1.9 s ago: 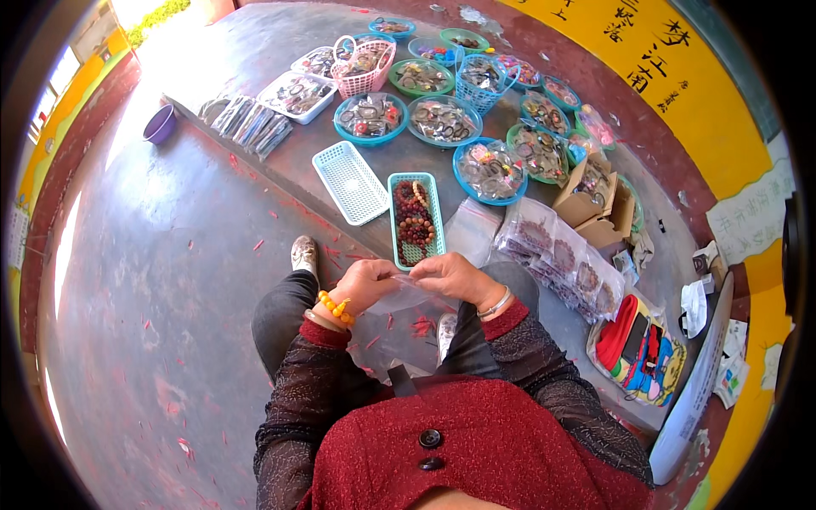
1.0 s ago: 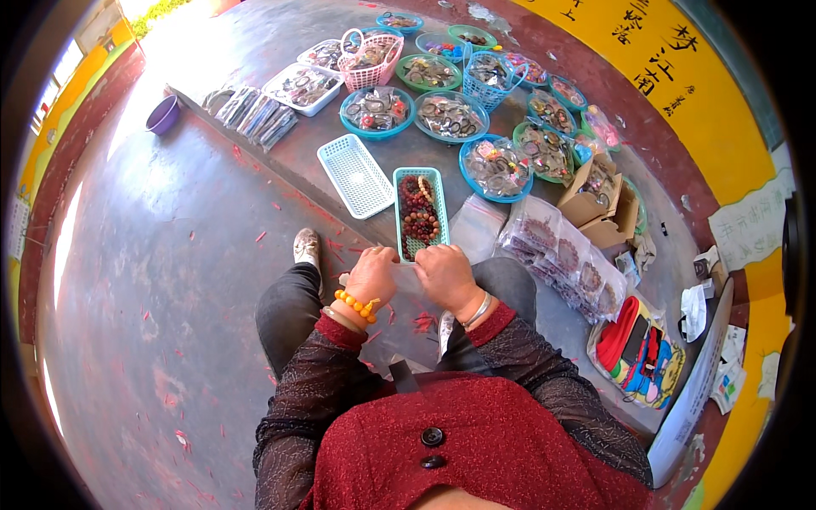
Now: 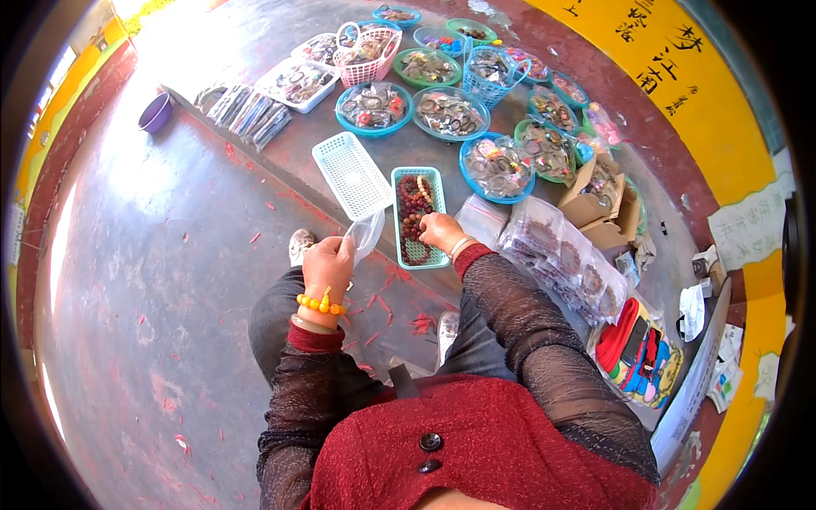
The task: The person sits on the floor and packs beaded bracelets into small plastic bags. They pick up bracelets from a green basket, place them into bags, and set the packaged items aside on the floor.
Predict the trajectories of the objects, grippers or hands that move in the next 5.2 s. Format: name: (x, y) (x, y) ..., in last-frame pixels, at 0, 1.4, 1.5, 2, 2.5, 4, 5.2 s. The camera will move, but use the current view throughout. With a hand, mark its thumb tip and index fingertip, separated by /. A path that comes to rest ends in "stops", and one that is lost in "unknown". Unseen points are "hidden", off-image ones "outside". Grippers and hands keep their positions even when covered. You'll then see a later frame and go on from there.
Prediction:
clear plastic zip bag: (365, 237) (400, 265) (400, 269) (400, 277) (401, 279) (405, 223) (570, 255)
dark red bead bracelet: (414, 232) (412, 237) (407, 245) (414, 254) (402, 269) (411, 238) (568, 261)
left hand: (348, 238)/(347, 244) (382, 266)/(380, 270) (385, 266)/(382, 270) (389, 266)/(386, 269) (392, 264)/(389, 267) (375, 240)/(381, 230) (382, 247)/(388, 248)
right hand: (422, 235)/(421, 229) (440, 228)/(425, 214) (432, 235)/(416, 223) (432, 248)/(415, 239) (414, 258)/(401, 251) (426, 226)/(418, 219) (583, 266)/(581, 269)

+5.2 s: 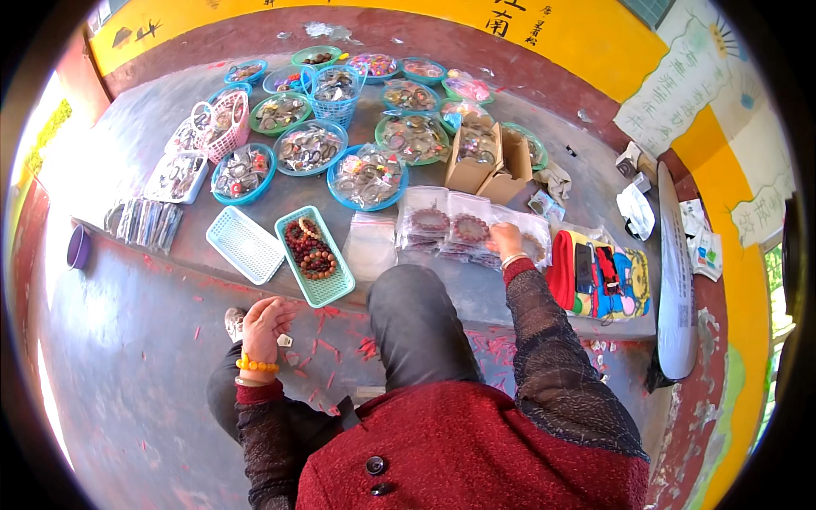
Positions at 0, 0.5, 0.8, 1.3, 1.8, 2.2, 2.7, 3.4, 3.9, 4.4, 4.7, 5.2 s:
clear plastic zip bag: hidden hidden hidden (398, 262) (376, 254) (397, 268) (371, 242) (298, 296) (286, 304) (310, 321) stops
left hand: (275, 301)/(282, 299) (275, 307)/(282, 305) (276, 308)/(281, 307) (286, 304)/(291, 303) (283, 308)/(287, 306) (283, 310)/(288, 308) (288, 308)/(293, 308) (268, 293)/(292, 288) (254, 304)/(253, 282) (287, 306)/(289, 288) (291, 308)/(292, 299) (295, 314)/(298, 308)
right hand: (490, 227)/(490, 230) (411, 267)/(415, 269) (388, 266)/(403, 270) (404, 262)/(408, 266) (392, 249)/(391, 253) (399, 261)/(400, 262) (396, 239)/(398, 242) (311, 260)/(302, 262) (320, 313)/(318, 310) (318, 294)/(316, 295) (317, 296)/(315, 295) (313, 305)/(314, 305)

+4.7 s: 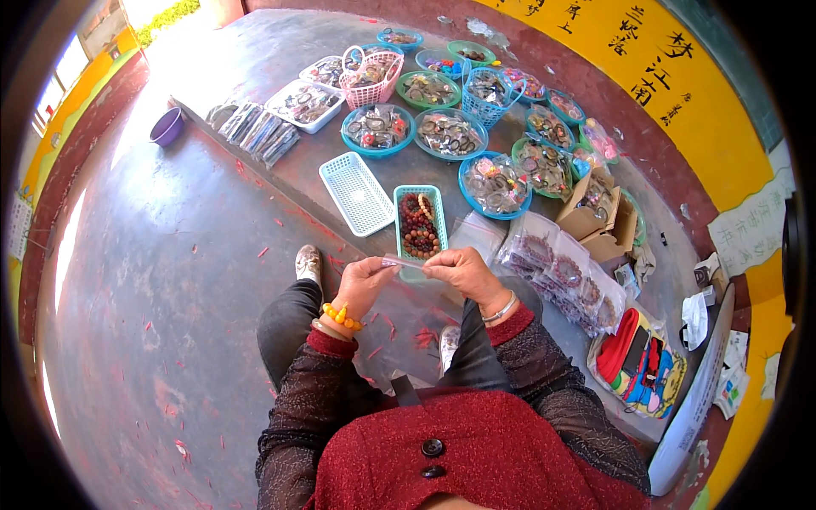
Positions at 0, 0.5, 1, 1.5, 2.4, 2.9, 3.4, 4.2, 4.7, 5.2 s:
clear plastic zip bag: (411, 291) (409, 296) (414, 307) (413, 314) (409, 315) (409, 313) (406, 305) (406, 306) (403, 304) (394, 294)
left hand: (395, 271)/(398, 264) (398, 279)/(402, 274) (402, 287)/(407, 285) (403, 292)/(405, 292) (404, 297)/(395, 292) (404, 295)/(399, 288) (393, 287)/(395, 278) (393, 293)/(402, 284) (395, 287)/(396, 283) (383, 274)/(381, 270)
right hand: (428, 272)/(424, 270) (422, 278)/(420, 278) (425, 281)/(419, 285) (425, 288)/(422, 287) (421, 290)/(414, 288) (421, 291)/(417, 290) (413, 291)/(415, 285) (413, 286)/(414, 285) (413, 291)/(407, 283) (404, 313)/(407, 313)

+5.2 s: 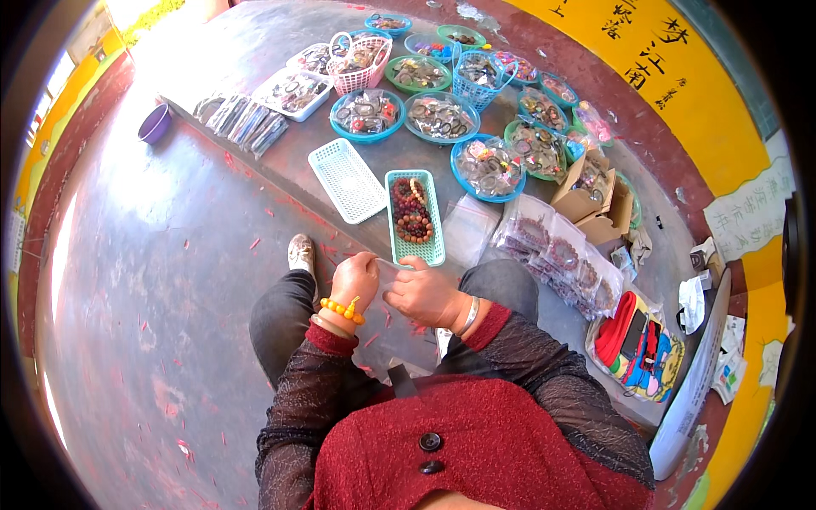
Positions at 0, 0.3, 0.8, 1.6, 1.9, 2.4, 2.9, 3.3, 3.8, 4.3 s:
clear plastic zip bag: (388, 280) (385, 277) (387, 280) (387, 287) (396, 286) (396, 286) (392, 282) (385, 262) (390, 213) (379, 216)
brown wooden bead bracelet: (414, 228) (414, 228) (410, 229) (410, 209) (394, 238) (400, 254) (389, 269) (371, 272) (391, 249) (382, 241)
left hand: (375, 260)/(374, 257) (371, 257)/(372, 254) (364, 263)/(364, 263) (365, 268)/(362, 273) (373, 266)/(371, 271) (376, 263)/(378, 267) (383, 265)/(383, 266) (368, 252)/(379, 258) (352, 226)/(367, 229) (370, 245)/(382, 250)
right hand: (399, 301)/(401, 300) (394, 295)/(392, 291) (419, 221)/(421, 222) (417, 205)/(410, 198) (416, 228)/(405, 217) (413, 251)/(400, 246) (396, 263)/(391, 258) (434, 260)/(404, 242) (406, 243)/(392, 241) (394, 235)/(389, 235)

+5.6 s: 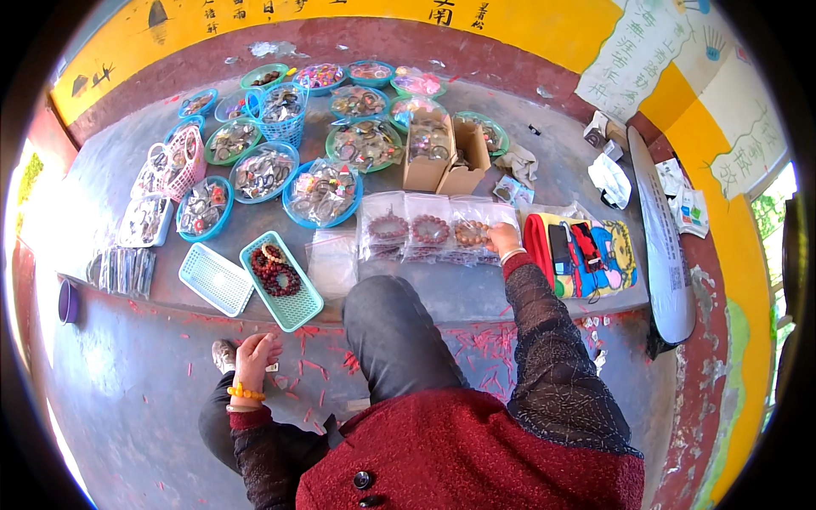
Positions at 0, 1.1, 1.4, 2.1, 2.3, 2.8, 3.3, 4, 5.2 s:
clear plastic zip bag: hidden hidden hidden (335, 253) (331, 253) (331, 255) (268, 258) (261, 306) (241, 275)
left hand: (269, 336)/(275, 337) (185, 326)/(196, 321) (188, 326)/(199, 321) (194, 325)/(205, 320) (198, 324)/(209, 321) (201, 320)/(212, 318) (224, 313)/(233, 310) (248, 315)/(245, 316) (241, 316)/(248, 309)
right hand: (485, 228)/(485, 229) (291, 261)/(292, 262) (288, 284)/(285, 282) (339, 242)/(339, 238) (334, 243)/(334, 237) (336, 249)/(338, 245) (279, 279)/(277, 271) (267, 306)/(268, 309) (248, 315)/(249, 310)

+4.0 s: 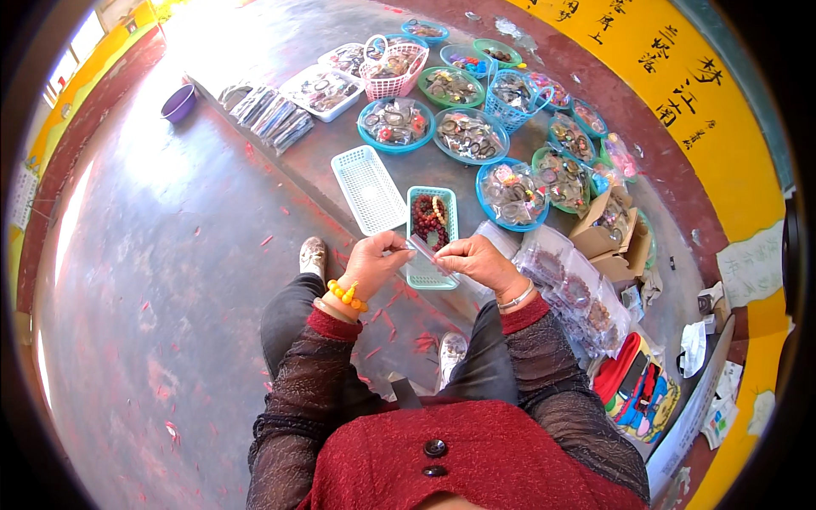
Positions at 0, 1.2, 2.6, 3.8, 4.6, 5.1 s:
clear plastic zip bag: (430, 255) (435, 216) (416, 272) (400, 274) (411, 275) (412, 285)
cream bead bracelet: (439, 209) (439, 209) (439, 209) (436, 219) (440, 229) (423, 263)
left hand: (409, 253)/(404, 251) (405, 250)/(414, 248) (404, 282)/(402, 280) (378, 269)/(372, 278) (389, 269)/(385, 276) (400, 269)/(394, 275)
right hand: (440, 261)/(435, 263) (415, 255)/(417, 250) (420, 267)/(423, 261) (427, 232)/(429, 227) (455, 215)/(445, 214) (436, 255)/(425, 252)

